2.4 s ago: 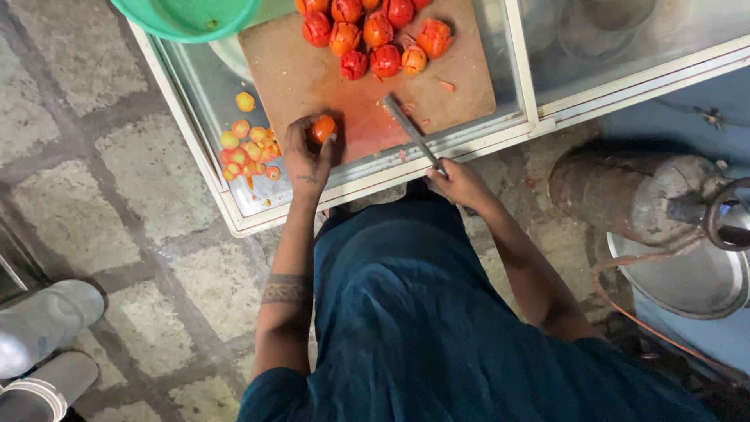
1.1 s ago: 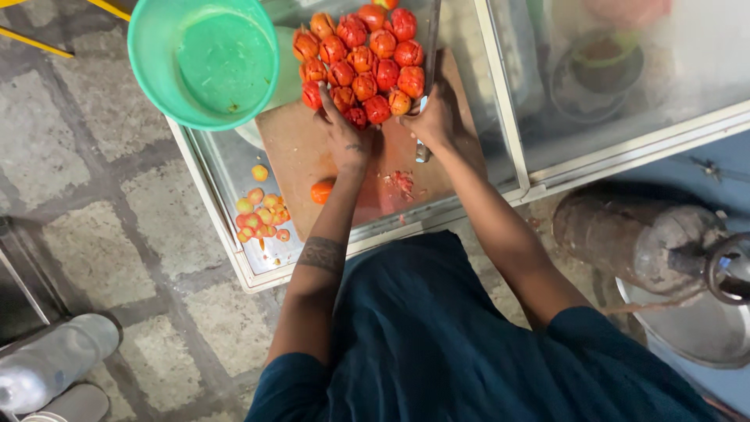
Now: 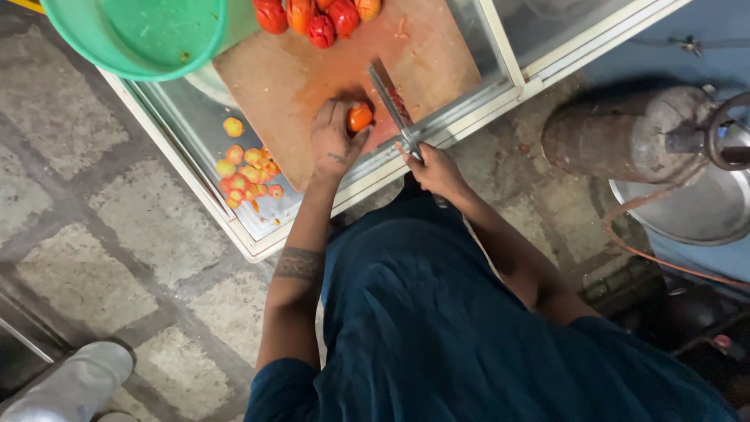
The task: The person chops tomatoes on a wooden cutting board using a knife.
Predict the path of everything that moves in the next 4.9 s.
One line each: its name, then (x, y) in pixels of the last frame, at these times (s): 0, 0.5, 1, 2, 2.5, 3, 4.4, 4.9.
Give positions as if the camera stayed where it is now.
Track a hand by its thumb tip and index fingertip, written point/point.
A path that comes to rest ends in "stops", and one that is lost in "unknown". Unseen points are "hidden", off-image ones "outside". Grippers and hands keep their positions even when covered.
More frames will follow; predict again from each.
kitchen knife: (401, 127) (389, 134) (386, 130) (385, 128) (388, 133) (414, 154) (400, 135) (390, 132)
orange tomato: (359, 117) (367, 130) (368, 127) (371, 129) (373, 125) stops
left hand: (369, 132)/(357, 107) (371, 143)/(371, 121) (374, 138)/(369, 118) (375, 142)/(372, 118) stops
right hand: (406, 160)/(412, 159) (394, 159)/(405, 154) (400, 162)/(407, 156) (391, 154)/(399, 137) (392, 156)/(402, 152) (425, 182)/(441, 186) (404, 158)/(419, 163) (391, 149)/(402, 144)

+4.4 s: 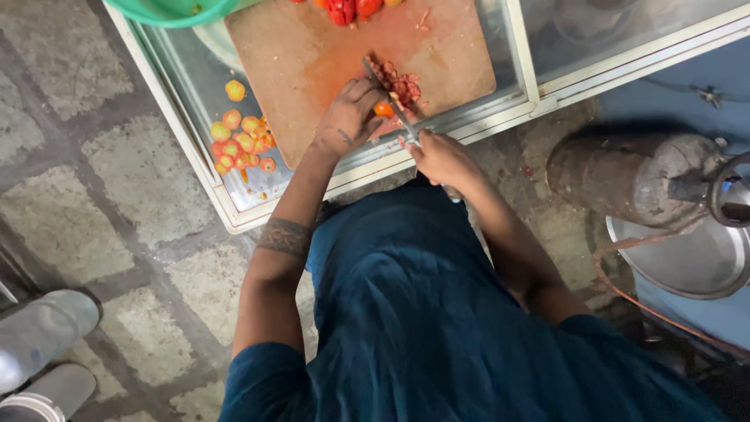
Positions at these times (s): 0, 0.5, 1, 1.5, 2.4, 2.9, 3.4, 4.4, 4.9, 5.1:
kitchen knife: (405, 122) (396, 118) (410, 129) (422, 133) (406, 117) (406, 121) (397, 109) (401, 101) (399, 99) (400, 93)
left hand: (381, 124)/(384, 97) (382, 124)/(385, 96) (384, 119)/(381, 98) (382, 118)/(381, 94) (377, 115)/(371, 90) (374, 111)/(373, 92) (377, 110)/(372, 94) (372, 111)/(373, 90) (378, 116)/(391, 85) (377, 118)/(382, 80)
right hand: (407, 146)/(421, 154) (394, 136)/(407, 133) (409, 146)/(422, 149) (432, 162)/(446, 169) (410, 143)/(427, 147) (413, 146)/(421, 144) (402, 137)/(418, 134) (406, 127)/(421, 131) (404, 127)/(418, 122) (400, 124)/(408, 123)

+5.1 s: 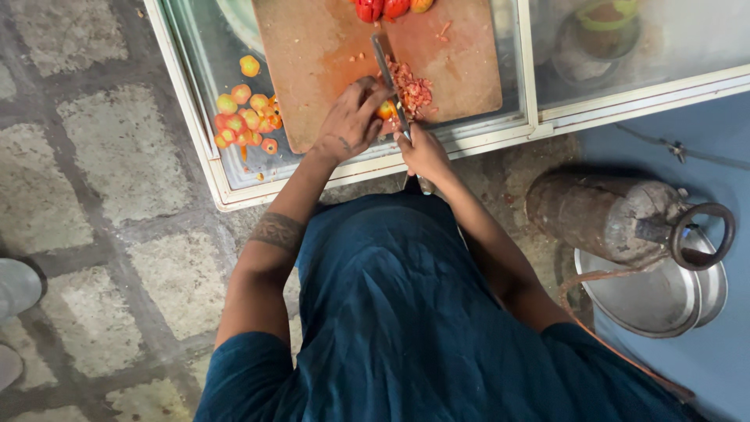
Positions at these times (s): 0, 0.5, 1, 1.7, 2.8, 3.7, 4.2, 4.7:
kitchen knife: (400, 108) (396, 91) (404, 88) (403, 135) (391, 137) (397, 120) (400, 128) (404, 134)
left hand: (378, 125)/(390, 91) (370, 125)/(387, 99) (368, 120)/(390, 102) (370, 123)/(366, 101) (364, 118)/(372, 114) (371, 119)/(372, 103) (372, 124)/(373, 104) (372, 125)/(373, 107)
right hand: (396, 136)/(402, 137) (392, 122)/(404, 111) (394, 117)/(402, 111) (405, 155)/(401, 165) (393, 152)/(398, 166) (394, 145)/(397, 154) (414, 159)/(421, 160) (411, 165)/(417, 160)

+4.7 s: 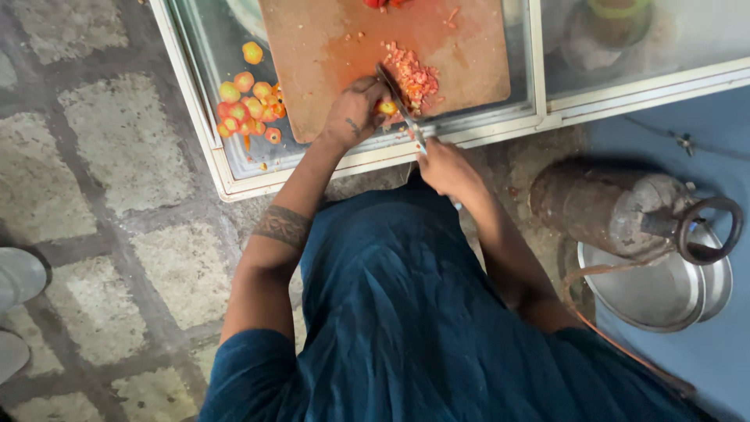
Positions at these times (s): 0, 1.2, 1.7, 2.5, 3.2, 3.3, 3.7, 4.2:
kitchen knife: (412, 127) (408, 122) (409, 131) (410, 132) (395, 116) (396, 112) (401, 113) (398, 121)
right hand: (420, 159)/(425, 154) (417, 155)/(425, 153) (419, 167)/(430, 161) (416, 159)/(427, 166) (396, 146)/(405, 142) (398, 143)/(407, 139) (404, 140)/(415, 143) (399, 147)/(410, 145)

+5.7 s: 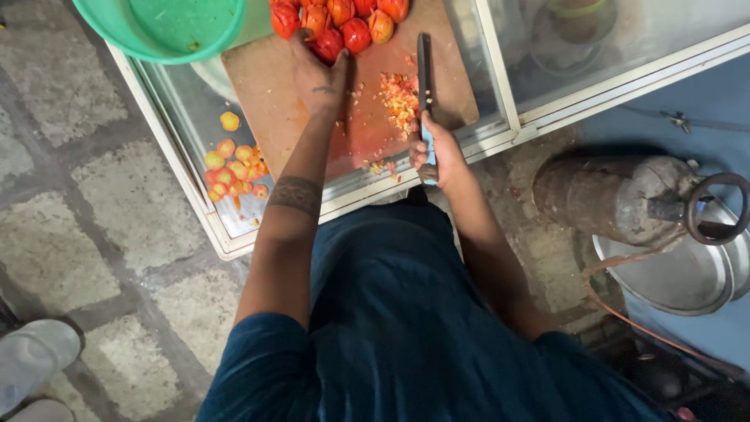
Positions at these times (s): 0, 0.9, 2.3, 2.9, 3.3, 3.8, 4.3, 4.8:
kitchen knife: (425, 108) (385, 138) (372, 136) (366, 136) (362, 127) (361, 138) stops
red scored tomato: (328, 45) (364, 129) (362, 136) stops
left hand: (345, 50)/(307, 28) (368, 148)/(359, 105) (366, 148)/(363, 128) (364, 151)/(358, 131) stops
right hand: (425, 113)/(416, 130) (389, 168)/(403, 165) (382, 162)/(388, 160) (375, 163)/(378, 150) (369, 156)/(372, 152) (376, 169)/(379, 168) (370, 162)/(368, 160) (367, 167)/(371, 165)

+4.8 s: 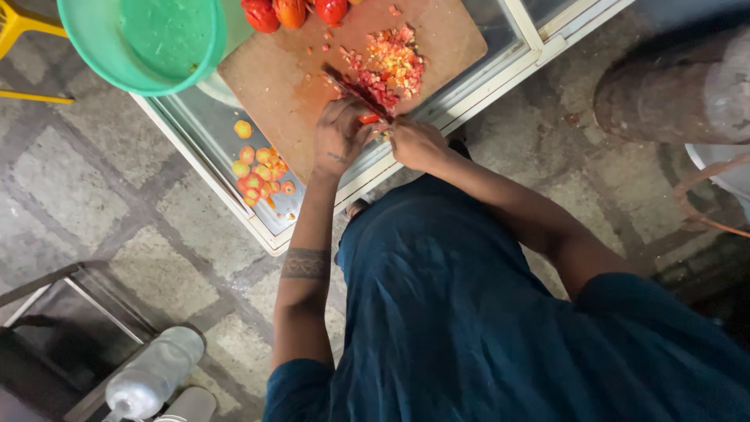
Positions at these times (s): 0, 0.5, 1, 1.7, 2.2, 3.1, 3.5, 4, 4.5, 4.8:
kitchen knife: (375, 108) (381, 120) (380, 115) (385, 123) (384, 107) (385, 113) (384, 115) (372, 114) (377, 116) (402, 107)
left hand: (377, 129)/(365, 113) (373, 127)/(366, 113) (375, 129)/(363, 116) (375, 129)/(367, 115) (377, 132)/(360, 105) (370, 123)/(363, 115) (364, 120)/(362, 117) (363, 123)/(362, 120) (365, 120)/(359, 114) (369, 129)/(377, 106)
right hand: (393, 140)/(398, 135) (397, 143)/(400, 130) (396, 141)/(401, 133) (403, 150)/(409, 142) (405, 137)/(411, 117) (402, 142)/(410, 137) (404, 144)/(409, 136) (400, 141)/(405, 136) (395, 136)/(404, 129) (403, 129)/(410, 135)

